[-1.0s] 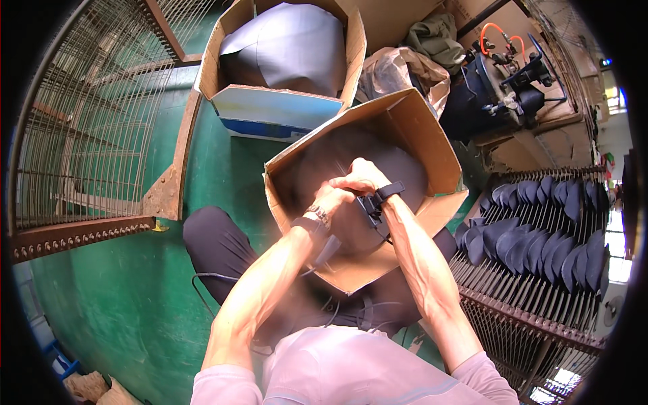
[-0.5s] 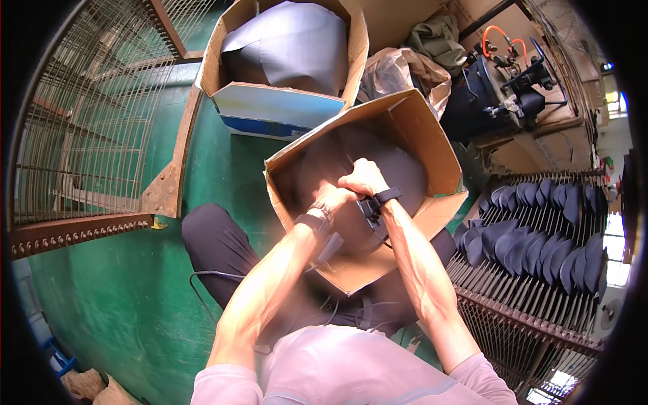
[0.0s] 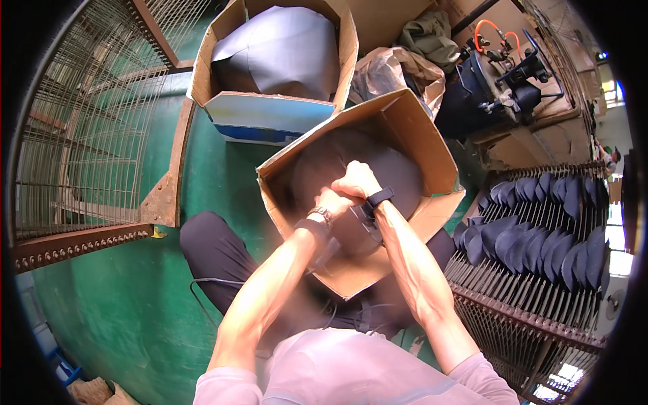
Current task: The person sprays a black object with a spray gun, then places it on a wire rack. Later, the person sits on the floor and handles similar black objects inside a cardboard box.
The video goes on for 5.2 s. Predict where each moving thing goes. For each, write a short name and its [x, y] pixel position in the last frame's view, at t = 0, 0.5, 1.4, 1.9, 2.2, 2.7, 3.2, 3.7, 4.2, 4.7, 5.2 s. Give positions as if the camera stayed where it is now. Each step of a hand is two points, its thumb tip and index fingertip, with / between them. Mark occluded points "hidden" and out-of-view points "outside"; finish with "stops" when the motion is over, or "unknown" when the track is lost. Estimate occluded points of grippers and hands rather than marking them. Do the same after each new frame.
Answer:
stack of black fabric pieces: [364, 190] [371, 189] [365, 191] [412, 187] [455, 267] hidden hidden hidden hidden hidden hidden
left hand: [351, 202]/[330, 192] [368, 205]/[359, 190] [328, 185]/[320, 168] [343, 265]/[337, 258] [314, 360]/[372, 317] unknown
right hand: [333, 187]/[346, 181] [333, 185]/[346, 182] [335, 183]/[349, 176] [406, 198]/[419, 198] [542, 291]/[529, 246] unknown

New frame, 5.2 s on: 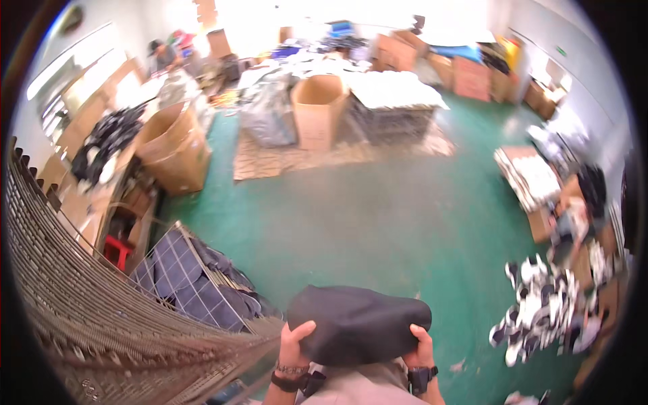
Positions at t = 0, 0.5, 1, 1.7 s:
stack of black fabric pieces: [356, 324] [296, 211] [218, 149] [131, 168]
left hand: [310, 326]/[312, 311] [257, 241]/[262, 235] [191, 165]/[196, 167] [118, 177]/[119, 182]
right hand: [414, 326]/[405, 316] [337, 185]/[332, 179] [246, 119]/[246, 124] [145, 145]/[145, 152]

